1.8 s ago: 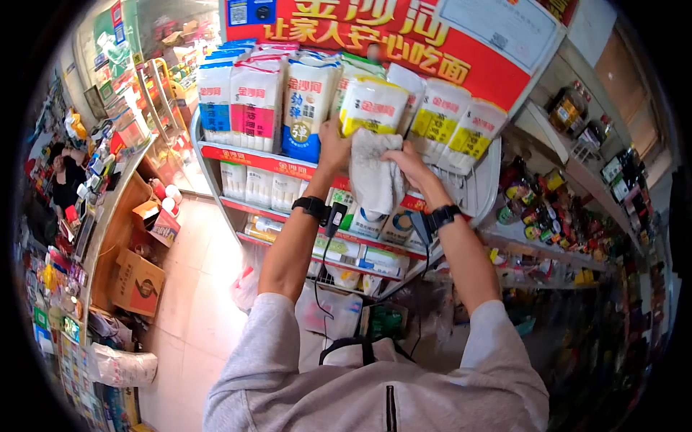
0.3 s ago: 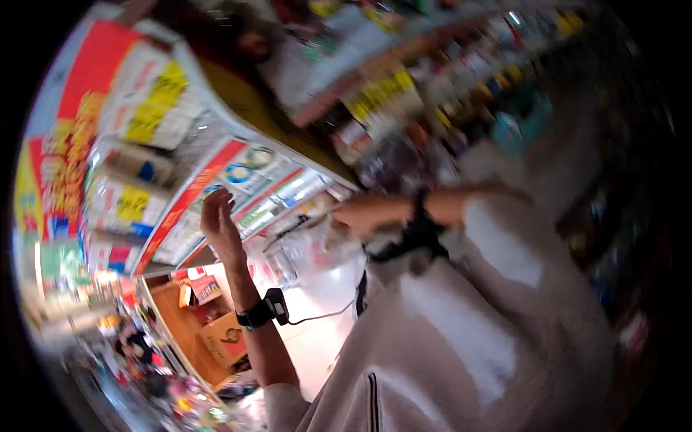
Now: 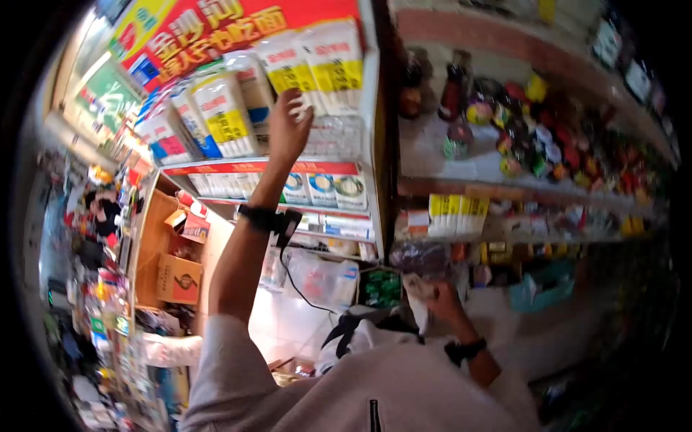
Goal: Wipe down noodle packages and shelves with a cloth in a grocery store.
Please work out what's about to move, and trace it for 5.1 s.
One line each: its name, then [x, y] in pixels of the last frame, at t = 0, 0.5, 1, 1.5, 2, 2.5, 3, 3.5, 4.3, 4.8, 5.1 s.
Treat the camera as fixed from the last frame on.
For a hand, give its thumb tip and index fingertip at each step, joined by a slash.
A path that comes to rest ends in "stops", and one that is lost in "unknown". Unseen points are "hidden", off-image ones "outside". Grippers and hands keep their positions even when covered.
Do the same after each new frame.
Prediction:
white cleaning cloth: [417, 298] [420, 329] [369, 317] [338, 333] [237, 302] [232, 299] [239, 323] [241, 332] [248, 325] [235, 314] [262, 304]
yellow and white noodle package: [334, 68] [334, 68] [243, 94] [240, 298] [252, 308] [248, 307] [261, 303] [261, 308] [267, 306] [255, 287] [248, 295]
left hand: [322, 102]/[307, 81] [336, 65]/[316, 38] [200, 73]/[218, 66] [232, 269]/[251, 270] [230, 266]/[261, 274] [225, 265]/[260, 276] [239, 265]/[270, 277] [243, 269]/[272, 279] [249, 281]/[273, 286] [230, 263]/[257, 264] [226, 269]/[252, 272]
right hand: [429, 302]/[429, 286] [424, 325]/[435, 309] [380, 313]/[389, 298] [353, 319]/[363, 307] [255, 305]/[231, 285] [247, 304]/[227, 287] [243, 325]/[232, 314] [249, 338]/[230, 331] [259, 328]/[241, 313] [244, 322]/[226, 313] [268, 295]/[251, 281]

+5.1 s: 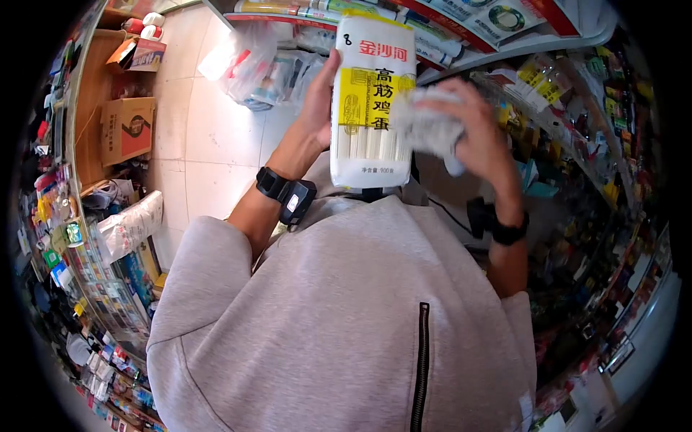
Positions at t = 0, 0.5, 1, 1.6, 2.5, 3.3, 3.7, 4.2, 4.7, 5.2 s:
white cleaning cloth: [430, 124] [395, 152] [460, 79] [410, 137] [407, 167] [405, 156] [404, 153] [415, 128] [423, 122] [435, 111]
yellow and white noodle package: [374, 103] [371, 106] [379, 122] [363, 82] [357, 81] [460, 96] [463, 103] [472, 105] [475, 87] [401, 85]
left hand: [335, 49]/[388, 62] [326, 54]/[380, 63] [334, 63]/[386, 68] [330, 53]/[388, 50] [330, 43]/[368, 37] [451, 40]/[479, 61] [445, 30]/[454, 32] [432, 105]/[435, 87] [470, 82]/[457, 39] [378, 77]/[411, 80]
right hand: [438, 110]/[419, 80] [399, 175]/[367, 158] [460, 83]/[467, 51] [423, 150]/[407, 114] [414, 175]/[392, 156] [432, 140]/[449, 121] [436, 152]/[448, 136] [450, 154]/[458, 139] [481, 130]/[467, 109] [444, 124]/[438, 69]

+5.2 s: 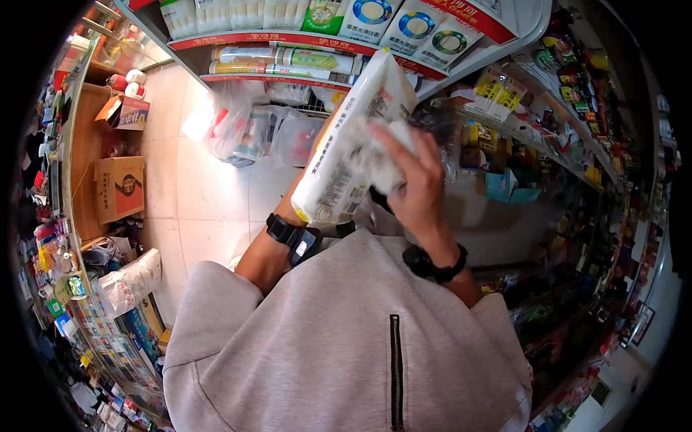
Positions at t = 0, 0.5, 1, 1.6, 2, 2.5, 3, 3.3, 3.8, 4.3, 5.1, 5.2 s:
white cleaning cloth: [381, 157] [333, 195] [382, 106] [408, 203] [444, 206] [458, 206] [453, 203] [449, 203] [455, 204] [501, 202] [514, 195] [512, 195]
yellow and white noodle package: [353, 138] [338, 139] [334, 150] [307, 95] outside hidden hidden hidden hidden hidden hidden hidden
left hand: [334, 134]/[363, 131] [306, 136]/[343, 125] [301, 144]/[342, 138] [293, 75]/[346, 63] outside unknown
right hand: [392, 165]/[374, 122] [333, 199]/[302, 188] [398, 104]/[372, 66] [428, 196]/[418, 163] [459, 202]/[461, 175] [469, 200]/[475, 178] [465, 194]/[469, 172] [458, 192]/[464, 170] [465, 195]/[470, 174] [512, 195]/[517, 179] [522, 189]/[524, 173] [521, 188]/[523, 171]

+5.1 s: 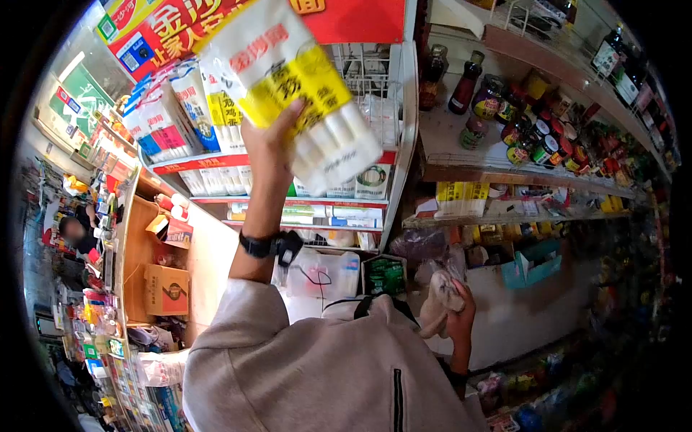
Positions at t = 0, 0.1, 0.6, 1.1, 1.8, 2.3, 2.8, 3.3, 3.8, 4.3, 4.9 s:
white cleaning cloth: [441, 299] [436, 301] [287, 291] [256, 262] [258, 298] [257, 253] [265, 285] [277, 323] [334, 259] [272, 296] [251, 314]
yellow and white noodle package: [292, 95] [289, 147] [304, 284] [268, 292] [252, 277] [254, 291] [255, 287] [246, 282] [256, 278] [258, 291] [242, 286]
left hand: [284, 119]/[289, 104] [274, 181]/[290, 157] [288, 274]/[312, 270] [249, 273]/[278, 266] [225, 259]/[260, 254] [230, 267]/[264, 262] [242, 268]/[265, 266] [233, 265]/[253, 258] [248, 260]/[273, 255] [252, 261]/[282, 257] [228, 260]/[264, 253]
right hand: [449, 292]/[452, 274] [444, 291]/[448, 273] [303, 289]/[274, 279] [273, 267]/[247, 256] [259, 320]/[241, 315] [265, 255]/[240, 245] [272, 277]/[249, 264] [283, 331]/[269, 325] [325, 269]/[315, 264] [282, 285]/[261, 264] [258, 316]/[235, 309]

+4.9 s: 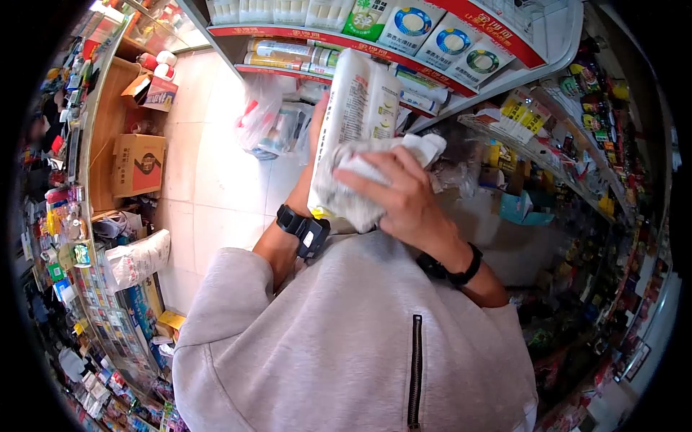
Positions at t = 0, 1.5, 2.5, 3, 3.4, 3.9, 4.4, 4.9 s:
white cleaning cloth: [365, 181] [487, 217] [515, 235] [511, 229] [504, 207] [500, 217] [506, 224] [507, 218]
yellow and white noodle package: [355, 132] [586, 43] hidden hidden hidden hidden hidden hidden
left hand: [322, 89]/[378, 93] [533, 6]/outside unknown
right hand: [369, 187]/[340, 171] [492, 235]/[493, 205] [516, 242]/[524, 217] [513, 233]/[520, 211] [515, 215]/[510, 187] [511, 225]/[507, 196] [511, 235]/[515, 205] [514, 229]/[515, 202]

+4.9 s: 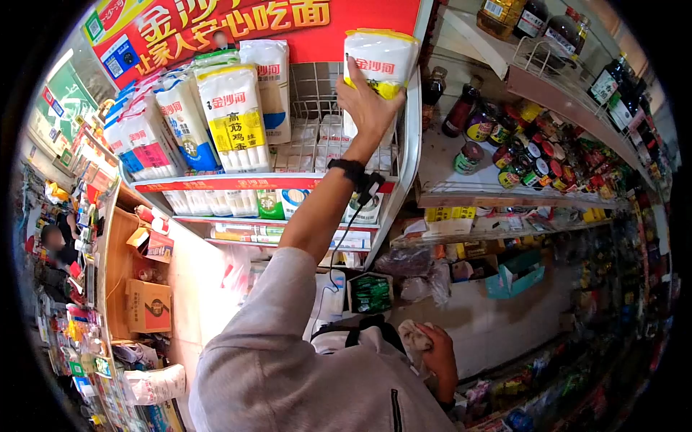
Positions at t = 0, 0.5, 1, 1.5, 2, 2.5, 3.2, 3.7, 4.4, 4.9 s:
white cleaning cloth: [414, 339] [407, 339] [415, 335] [412, 339] [401, 344] [399, 347] [422, 341] [418, 345] [416, 337] [379, 309]
yellow and white noodle package: [235, 119] [235, 119] [235, 119] [235, 119] [232, 115] [238, 110] [374, 103] [373, 109] [374, 128] [374, 128]
left hand: [400, 89]/[347, 58] [393, 88]/[336, 59] [373, 89]/[357, 76] [379, 94]/[368, 87] [261, 119]/[202, 109] [265, 124]/[211, 104] [401, 111]/[362, 72] [383, 143]/[340, 100] [393, 344]/[409, 297] [382, 318]/[376, 302]
right hand: [427, 345]/[420, 322] [421, 346]/[414, 323] [420, 343]/[420, 320] [424, 344]/[418, 323] [416, 348]/[403, 326] [406, 355]/[402, 331] [428, 350]/[425, 326] [428, 346]/[425, 327] [425, 335]/[433, 313] [457, 253]/[461, 240]

